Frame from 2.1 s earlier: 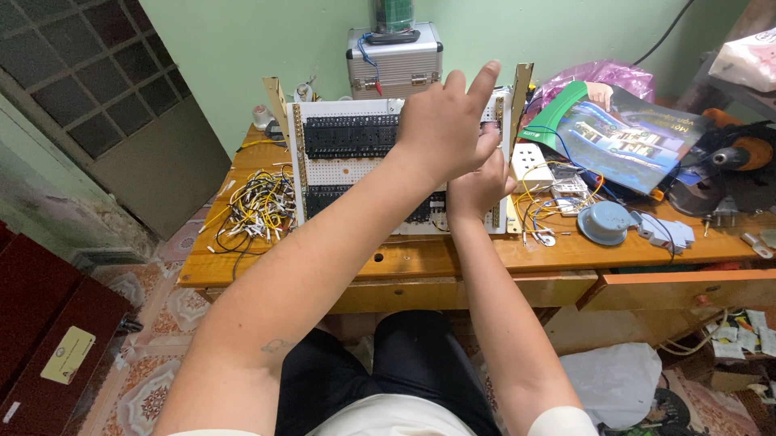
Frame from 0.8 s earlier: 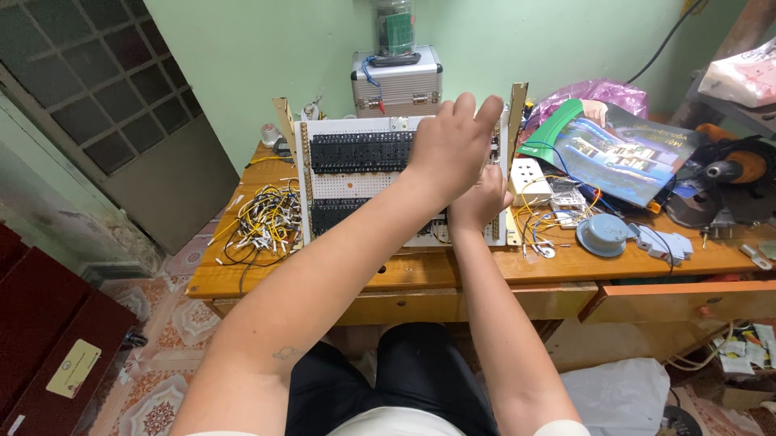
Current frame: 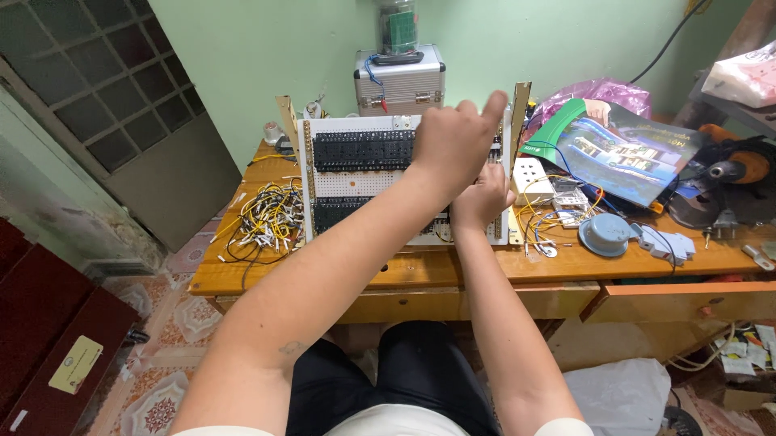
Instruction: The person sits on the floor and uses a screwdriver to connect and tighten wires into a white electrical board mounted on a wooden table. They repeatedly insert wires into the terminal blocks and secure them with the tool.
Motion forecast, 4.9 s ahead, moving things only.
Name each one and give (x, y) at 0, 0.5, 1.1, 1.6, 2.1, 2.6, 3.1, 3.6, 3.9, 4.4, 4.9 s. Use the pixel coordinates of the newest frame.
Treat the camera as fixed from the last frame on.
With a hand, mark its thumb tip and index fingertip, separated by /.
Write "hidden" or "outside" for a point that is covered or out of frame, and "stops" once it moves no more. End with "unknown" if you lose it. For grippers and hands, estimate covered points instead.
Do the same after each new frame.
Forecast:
left hand: (476, 127)/(496, 100) (478, 132)/(507, 104) (471, 133)/(518, 93) (467, 114)/(484, 89) (465, 177)/(467, 165) (460, 165)/(464, 158) (464, 170)/(464, 158) (451, 159)/(457, 154) (466, 157)/(471, 154) (460, 157)/(465, 152) (457, 181)/(465, 165)
right hand: (468, 170)/(467, 181) (469, 173)/(468, 183) (467, 181)/(474, 183) (471, 180)/(474, 180) (471, 155)/(475, 147) (464, 185)/(474, 154) (461, 173)/(468, 159) (466, 168)/(466, 163) (469, 166)/(469, 164) (464, 172)/(466, 165) (462, 199)/(468, 180)

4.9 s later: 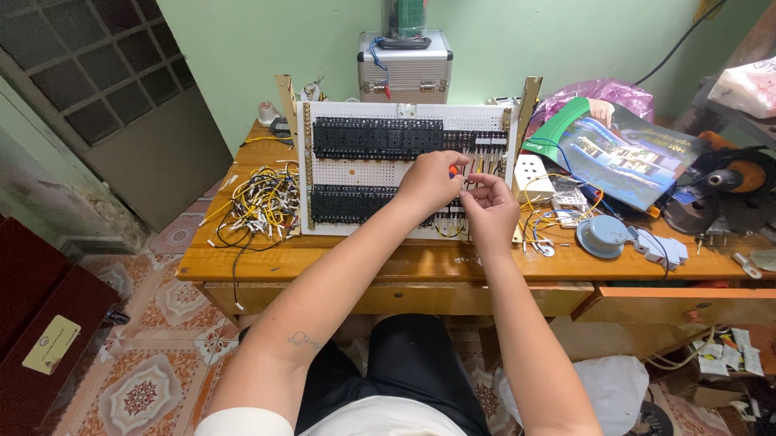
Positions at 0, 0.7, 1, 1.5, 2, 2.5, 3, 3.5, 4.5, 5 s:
left hand: (459, 176)/(468, 161) (458, 180)/(469, 163) (459, 180)/(470, 162) (461, 179)/(462, 172) (456, 183)/(458, 174) (456, 187)/(462, 176) (454, 187)/(462, 175) (454, 185)/(460, 175) (467, 175)/(472, 170) (457, 183)/(463, 180)
right hand: (463, 195)/(470, 177) (460, 186)/(463, 176) (457, 185)/(462, 179) (456, 188)/(460, 179) (455, 191)/(458, 179) (459, 197)/(462, 181) (458, 196)/(462, 182) (459, 195)/(460, 181) (480, 165)/(472, 161) (460, 193)/(462, 184)

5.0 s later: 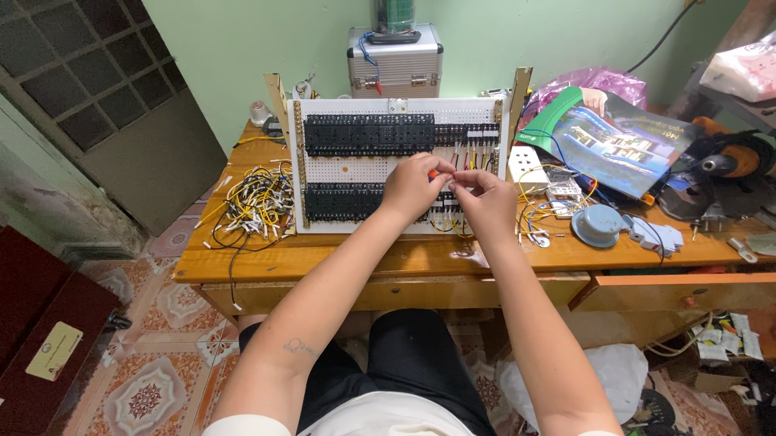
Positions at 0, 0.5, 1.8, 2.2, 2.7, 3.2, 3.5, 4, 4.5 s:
left hand: (447, 176)/(453, 172) (452, 173)/(453, 171) (463, 188)/(461, 180) (454, 189)/(456, 179) (452, 193)/(457, 185) (451, 189)/(455, 180) (444, 184)/(451, 175) (446, 184)/(451, 178) (451, 180)/(455, 176)
right hand: (451, 186)/(452, 177) (454, 180)/(455, 173) (458, 166)/(453, 161) (457, 166)/(454, 161) (465, 176)/(468, 157) (442, 215)/(484, 171) stops

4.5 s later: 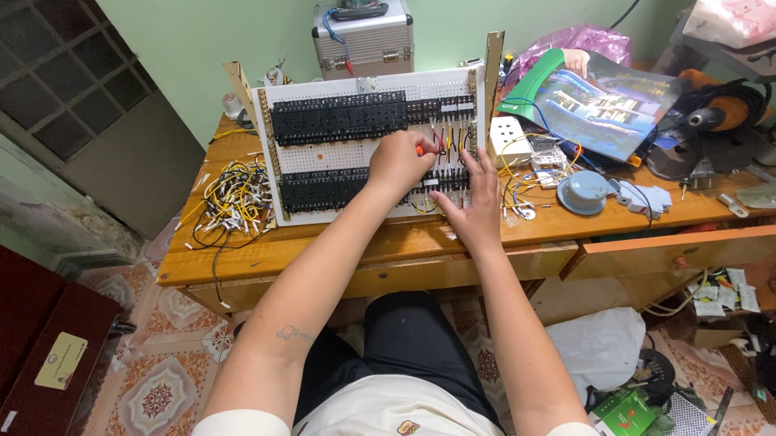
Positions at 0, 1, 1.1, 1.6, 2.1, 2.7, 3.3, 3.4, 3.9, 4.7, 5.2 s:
orange and blue screwdriver: (420, 151) (421, 156) (421, 158) (420, 158) (422, 158) (425, 159) (424, 158) (422, 158) (424, 159) (408, 199) (394, 232)
left hand: (432, 158)/(436, 153) (434, 162)/(433, 158) (432, 161)/(433, 157) (434, 162)/(435, 157) (434, 163)/(434, 158) (431, 166)/(432, 161) (432, 163)/(432, 153) (433, 163)/(430, 145) (431, 163)/(432, 147) (413, 198)/(428, 155) (412, 236)/(405, 218)
right hand: (429, 191)/(461, 150) (430, 193)/(462, 153) (430, 194)/(462, 153) (431, 193)/(462, 153) (432, 194)/(463, 153) (434, 193)/(463, 156) (442, 162)/(445, 165) (436, 155)/(446, 155) (435, 157)/(442, 159) (434, 163)/(439, 164) (435, 164)/(439, 165)

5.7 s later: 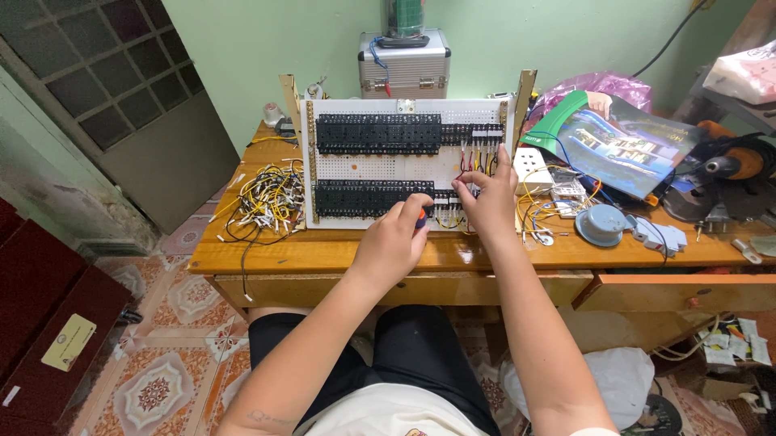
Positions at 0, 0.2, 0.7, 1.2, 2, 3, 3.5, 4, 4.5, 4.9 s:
orange and blue screwdriver: (421, 218) (424, 221) (436, 212) hidden hidden hidden (462, 208) (463, 213) (413, 228) (424, 223)
left hand: (425, 230)/(429, 204) (428, 228)/(425, 209) (440, 219)/(437, 212) (482, 217)/(490, 198) (473, 211)/(489, 183) (471, 222)/(504, 186) (473, 222)/(479, 197) (468, 231)/(484, 199) (417, 238)/(415, 201) (428, 234)/(429, 201)
right hand: (456, 184)/(458, 185) (456, 185)/(459, 186) (458, 184)/(460, 187) (461, 187)/(465, 189) (454, 178)/(468, 159) (457, 182)/(462, 175) (458, 181)/(463, 181) (461, 184)/(465, 184) stops

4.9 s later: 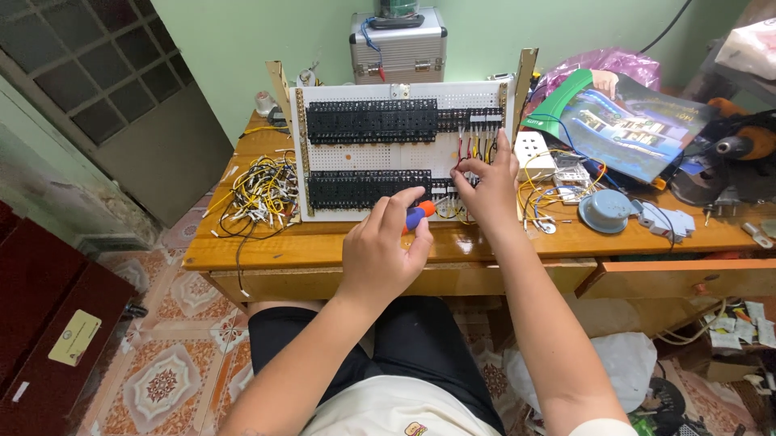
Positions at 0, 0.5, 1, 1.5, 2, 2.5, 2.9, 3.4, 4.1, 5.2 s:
orange and blue screwdriver: (417, 214) (415, 204) (432, 201) (441, 200) hidden hidden hidden hidden (464, 202) (462, 208)
left hand: (421, 226)/(421, 192) (424, 215)/(412, 192) (438, 210)/(435, 190) (448, 209)/(446, 193) (465, 208)/(470, 193) (463, 206)/(486, 172) (466, 221)/(487, 196) (470, 224)/(495, 206) (477, 221)/(496, 206) (465, 224)/(487, 210)

